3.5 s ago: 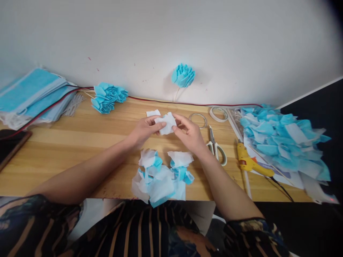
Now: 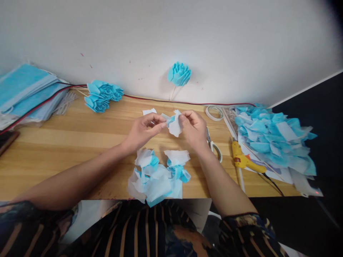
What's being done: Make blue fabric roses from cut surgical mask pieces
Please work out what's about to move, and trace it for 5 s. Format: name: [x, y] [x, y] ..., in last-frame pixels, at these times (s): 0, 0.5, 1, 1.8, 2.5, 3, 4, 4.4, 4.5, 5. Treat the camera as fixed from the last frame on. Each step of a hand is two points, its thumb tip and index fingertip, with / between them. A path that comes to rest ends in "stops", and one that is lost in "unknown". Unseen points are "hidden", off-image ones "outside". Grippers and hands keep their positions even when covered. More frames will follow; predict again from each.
white and blue cut mask piece: [174, 124] [171, 125] [168, 129] [160, 119] stops
left hand: [168, 124]/[165, 124] [166, 125]/[162, 129] [167, 124]/[167, 117] [160, 118]/[157, 117] [163, 118]/[160, 119] [162, 125]/[158, 115] [162, 118]/[161, 121] [161, 118]/[159, 122] [161, 119]/[160, 123] [165, 123]/[159, 128]
right hand: [180, 116]/[178, 118] [177, 117]/[176, 120] [171, 121]/[170, 124] [169, 125]/[166, 124] [171, 121]/[173, 123] [170, 121]/[173, 120] [175, 119]/[174, 105] [169, 126]/[162, 122] [168, 126]/[164, 126] [167, 126]/[165, 126]

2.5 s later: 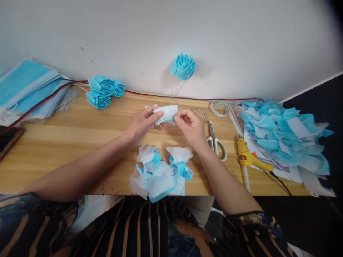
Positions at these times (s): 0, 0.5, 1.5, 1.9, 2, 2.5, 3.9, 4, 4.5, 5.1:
white and blue cut mask piece: [166, 114] [164, 114] [165, 112] [164, 113] [165, 114] [164, 114] [166, 118] [166, 118] [168, 115] [169, 124]
left hand: [166, 114]/[163, 115] [165, 121]/[160, 111] [164, 114]/[163, 117] [163, 114]/[161, 119] [164, 115]/[162, 120] [167, 119]/[161, 125] [169, 127]/[167, 126] [169, 125]/[167, 124] [168, 119]/[163, 125] [170, 127]/[165, 131]
right hand: [174, 117]/[176, 119] [173, 117]/[176, 116] [178, 115]/[177, 101] [171, 122]/[165, 118] [171, 122]/[166, 122] [170, 122]/[168, 123] [167, 124]/[166, 114] [167, 124]/[166, 118] [168, 120]/[168, 115] [170, 121]/[169, 119]

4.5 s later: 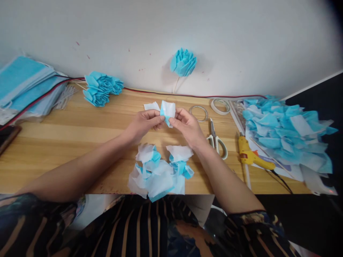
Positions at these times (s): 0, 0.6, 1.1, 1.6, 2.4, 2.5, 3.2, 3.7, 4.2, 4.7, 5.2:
white and blue cut mask piece: [167, 112] [169, 122] [167, 121] [170, 121] [168, 121] [167, 120] [169, 120] [170, 119] [170, 121] [171, 122] [168, 118]
left hand: [168, 117]/[163, 123] [170, 125]/[165, 129] [167, 120]/[162, 126] [167, 122]/[164, 126] [167, 120]/[162, 126] [166, 119]/[161, 125] [169, 120]/[162, 127] [169, 118]/[163, 127] [169, 124]/[162, 129] [170, 123]/[169, 126] [168, 121]/[164, 124]
right hand: [168, 118]/[168, 113] [170, 119]/[169, 117] [174, 120]/[169, 121] [184, 106]/[171, 106] [173, 119]/[171, 118] [174, 119]/[169, 120] [175, 116]/[170, 108] [171, 119]/[169, 106] [175, 113]/[169, 107] [171, 119]/[170, 108] [177, 111]/[173, 102]

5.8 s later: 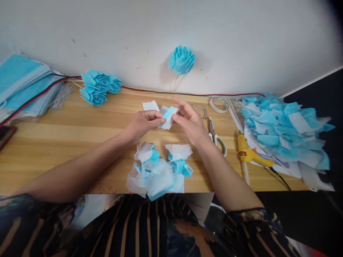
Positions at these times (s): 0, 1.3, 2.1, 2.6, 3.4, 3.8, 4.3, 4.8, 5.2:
white and blue cut mask piece: [168, 117] [169, 121] [161, 110] [161, 109] [165, 109] [164, 112] [169, 111] [167, 117] [167, 119]
left hand: [169, 121]/[164, 123] [171, 126]/[165, 125] [162, 111]/[158, 114] [163, 114]/[159, 116] [167, 117]/[165, 115] [165, 116]/[161, 117] [168, 118]/[166, 112] [167, 119]/[162, 124] [169, 120]/[166, 123]
right hand: [171, 115]/[170, 100] [167, 120]/[164, 109] [166, 121]/[159, 119] [168, 117]/[166, 118] [169, 114]/[171, 107] [173, 111]/[170, 103] [168, 116]/[170, 100] [171, 113]/[168, 108] [169, 116]/[171, 115]

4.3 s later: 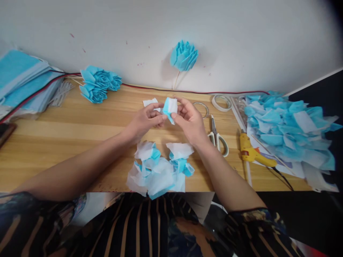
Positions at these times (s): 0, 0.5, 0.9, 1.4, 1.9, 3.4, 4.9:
white and blue cut mask piece: [170, 109] [168, 115] [168, 117] [166, 118] [168, 117] [164, 116] [165, 114]
left hand: [169, 117]/[167, 110] [169, 117]/[163, 122] [170, 118]/[167, 121] [168, 116]/[163, 122] [171, 117]/[165, 123] [165, 110]/[163, 115] [161, 109]/[161, 114]
right hand: [170, 114]/[171, 98] [172, 111]/[170, 106] [170, 114]/[172, 113] [174, 118]/[167, 117] [169, 117]/[170, 103] [177, 115]/[166, 113] [173, 115]/[170, 109]

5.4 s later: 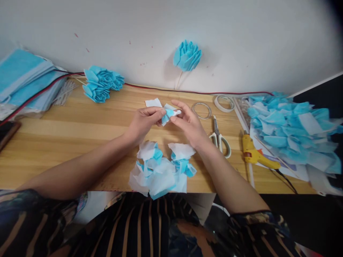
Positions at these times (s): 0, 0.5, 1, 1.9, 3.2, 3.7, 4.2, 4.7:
left hand: [168, 111]/[167, 119] [170, 113]/[169, 119] [172, 117]/[170, 118] [170, 116]/[167, 118] [167, 113]/[164, 112] [166, 112]/[164, 110] [172, 117]/[168, 115] [168, 113]/[165, 113]
right hand: [169, 117]/[170, 102] [168, 119]/[168, 105] [169, 118]/[171, 102] [173, 116]/[174, 115] [176, 117]/[165, 113] [173, 115]/[172, 110] [172, 116]/[175, 117] [171, 116]/[167, 116]

